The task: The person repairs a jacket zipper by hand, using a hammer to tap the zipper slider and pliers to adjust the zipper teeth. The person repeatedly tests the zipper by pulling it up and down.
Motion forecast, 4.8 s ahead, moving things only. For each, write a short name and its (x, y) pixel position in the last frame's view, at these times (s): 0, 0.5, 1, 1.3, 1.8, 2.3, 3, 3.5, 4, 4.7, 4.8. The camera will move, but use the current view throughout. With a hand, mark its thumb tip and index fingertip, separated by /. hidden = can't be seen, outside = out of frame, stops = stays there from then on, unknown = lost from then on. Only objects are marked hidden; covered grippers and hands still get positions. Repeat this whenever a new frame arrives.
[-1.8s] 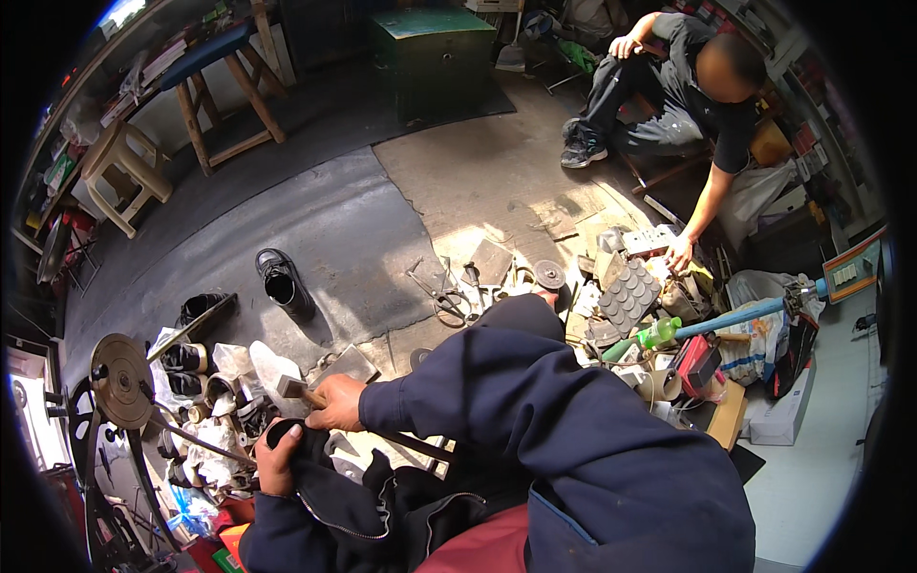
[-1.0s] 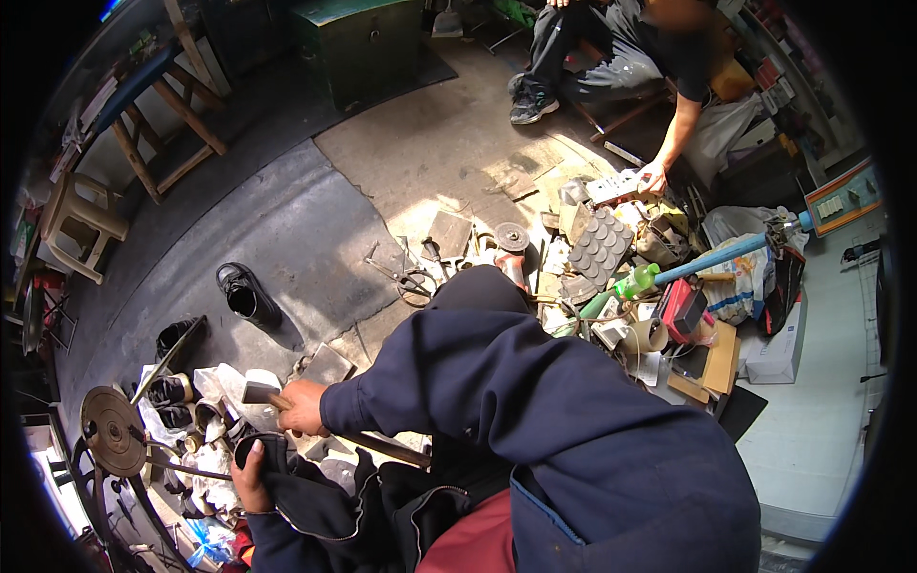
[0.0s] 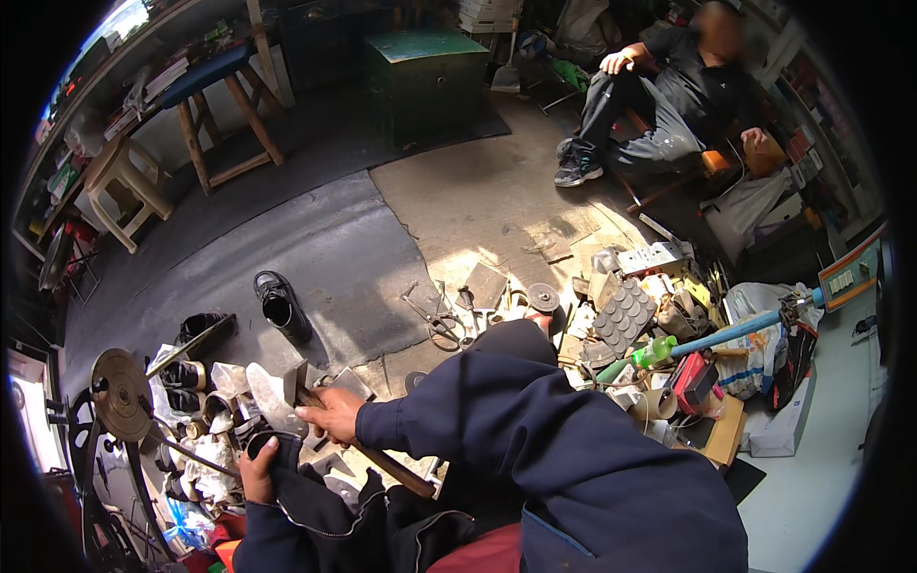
wooden-handled hammer: (318, 407) (333, 399) (323, 418) (321, 422) (325, 424) (323, 427) (320, 427) (324, 425) (303, 435) (322, 402) (330, 402)
black zippered jacket: (348, 523) (376, 531) (381, 528) (380, 528) (387, 527) (390, 530) (393, 531) (393, 527) (385, 535) (393, 527) (392, 528)
left hand: (271, 441)/(278, 439) (285, 433)/(290, 429) (287, 428)/(287, 424) (287, 428)/(287, 423) (291, 429)/(289, 424) (293, 431)/(293, 427) (293, 429)/(293, 425) (295, 429)/(294, 425) (297, 442)/(296, 430) (296, 432)/(295, 440) (296, 434)/(296, 441)
right hand: (295, 410)/(305, 415) (321, 411)/(319, 405) (332, 434)/(311, 411) (328, 434)/(310, 419) (334, 439)/(311, 417) (335, 439)/(310, 417) (327, 436)/(304, 417) (332, 436)/(309, 418) (326, 445)/(305, 428) (332, 417)/(306, 388) (341, 417)/(314, 386)

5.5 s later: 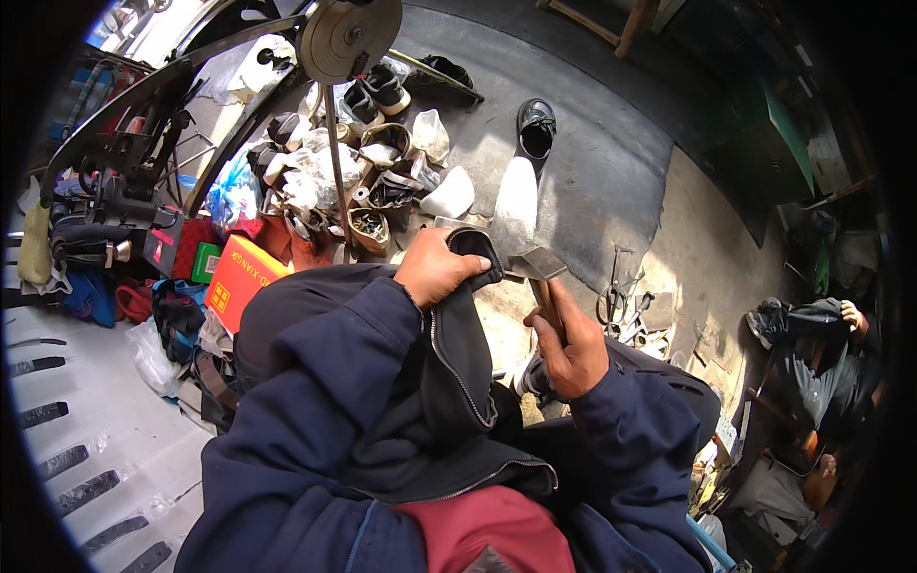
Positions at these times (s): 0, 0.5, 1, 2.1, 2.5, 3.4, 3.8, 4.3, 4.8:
wooden-handled hammer: (545, 295) (530, 292) (526, 286) (535, 288) (543, 294) (538, 295) (549, 303) (533, 293) (527, 293)
right hand: (540, 325)/(549, 274) (529, 322)/(533, 271) (528, 313)/(531, 264) (529, 311)/(537, 267) (534, 316)/(541, 270) (533, 315)/(538, 274) (535, 316)/(539, 277) (531, 317)/(533, 270) (530, 318)/(529, 267)

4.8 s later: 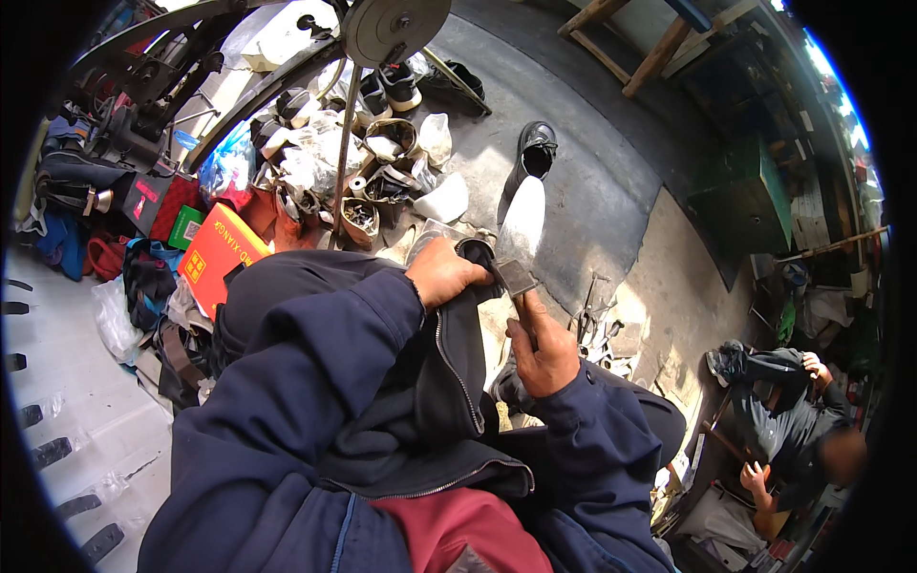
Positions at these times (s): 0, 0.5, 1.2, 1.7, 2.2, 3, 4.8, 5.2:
wooden-handled hammer: (521, 304) (540, 309) (521, 297) (525, 298) (533, 304) (522, 305) (526, 303) (529, 309)
left hand: (489, 276)/(471, 275) (489, 277)/(473, 274) (491, 278)/(481, 273) (485, 258)/(484, 257) (484, 260)/(484, 260) (481, 266)/(483, 264) (490, 272)/(486, 252) (486, 278)/(483, 257)

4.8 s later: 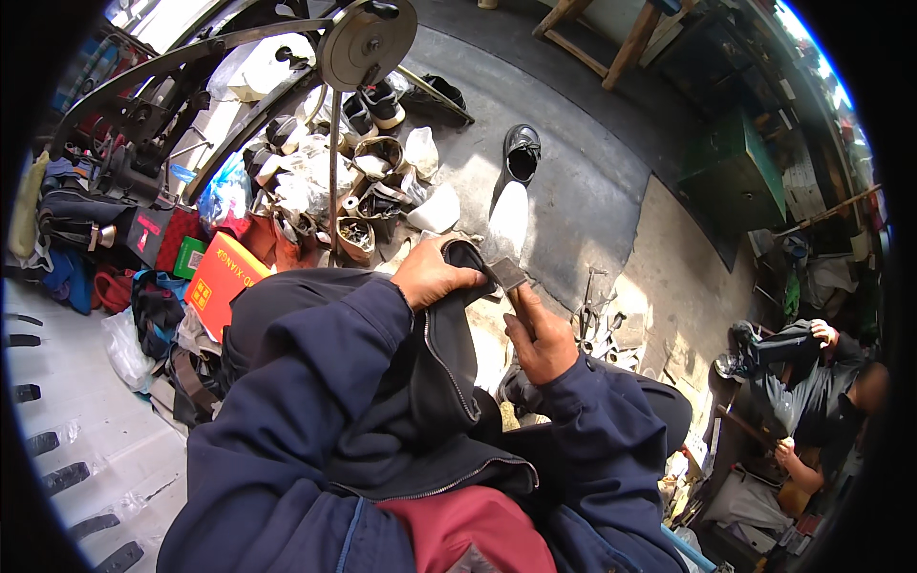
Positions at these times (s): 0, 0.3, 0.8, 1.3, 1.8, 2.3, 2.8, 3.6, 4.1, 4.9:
wooden-handled hammer: (517, 301) (520, 306) (514, 304) (529, 311) (514, 308) (523, 308) (508, 299) (528, 322) (532, 307) (506, 334)
black zippered jacket: (431, 410) (431, 412) (431, 412) (434, 413) (432, 409) (431, 412) (430, 413) (424, 408) (452, 391) (474, 386)
left hand: (481, 274)/(476, 256) (478, 281)/(474, 261) (477, 272)/(477, 252) (476, 275)/(477, 255) (476, 275)/(478, 254) (480, 278)/(482, 258) (482, 284)/(484, 268) (467, 286)/(468, 287) (502, 363)/(506, 342) (509, 362)/(500, 344)
right hand: (512, 321)/(521, 276) (515, 326)/(524, 277) (514, 324)/(519, 275) (518, 329)/(524, 281) (513, 329)/(519, 277) (512, 324)/(520, 275) (508, 316)/(514, 276) (524, 301)/(525, 295) (521, 292)/(528, 284) (496, 323)/(503, 306)

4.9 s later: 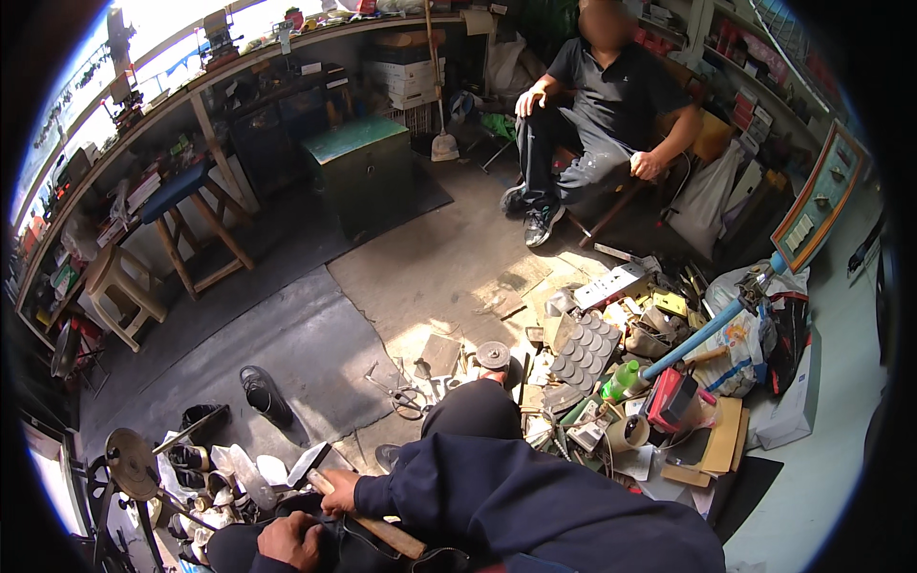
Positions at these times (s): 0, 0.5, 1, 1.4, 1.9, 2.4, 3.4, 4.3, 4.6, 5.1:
wooden-handled hammer: (341, 501) (365, 496) (361, 507) (334, 500) (322, 535) outside (276, 516) (281, 519) (290, 511) (284, 520)
black zippered jacket: (351, 549) outside outside outside outside outside outside outside stops
left hand: (319, 530)/(311, 526) (287, 542)/(273, 529) (232, 570)/(224, 557) outside outside outside/(132, 555) (250, 540)/(254, 517) (262, 545)/(262, 540) outside/(235, 572) outside/(251, 572)
right hand: (322, 507)/(320, 492) (343, 505)/(343, 489) (342, 523)/(341, 502) (332, 517)/(327, 505) (318, 556)/(310, 540) outside (273, 542)/(261, 516) (275, 546)/(266, 523) (279, 533)/(274, 516) (269, 538)/(250, 511)

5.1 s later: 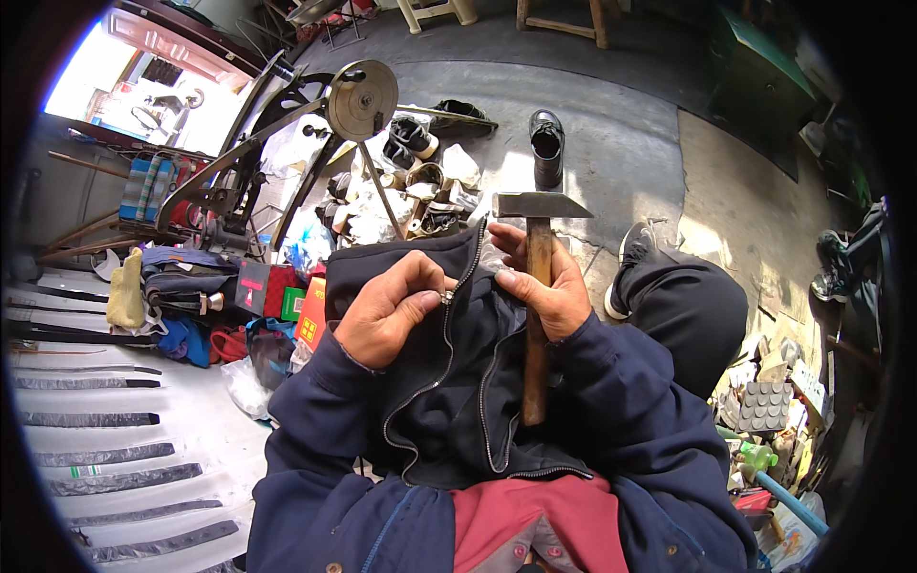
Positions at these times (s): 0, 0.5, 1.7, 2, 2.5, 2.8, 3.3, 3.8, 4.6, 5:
wooden-handled hammer: (539, 272) (530, 281) (546, 288) (545, 289) (559, 258) (571, 244) (555, 250) (546, 253) (543, 255) (551, 251)
black zippered jacket: (451, 380) (445, 392) (472, 379) (469, 379) (485, 370) (500, 374) (501, 366) (504, 374) (511, 384) (513, 387)
left hand: (435, 296)/(438, 291) (447, 325)/(446, 284) (500, 271)/(498, 257) (479, 305)/(471, 300) (511, 252)/(511, 242) (506, 244)/(504, 240) (509, 236)/(504, 233) (506, 232)/(503, 227) (514, 240)/(505, 224) (515, 238)/(504, 225)
right hand: (502, 275)/(504, 231) (490, 293)/(506, 263) (518, 290)/(526, 278) (516, 293)/(526, 279) (530, 257)/(538, 247) (548, 249)/(553, 236) (555, 266)/(546, 232) (548, 272)/(537, 233) stops

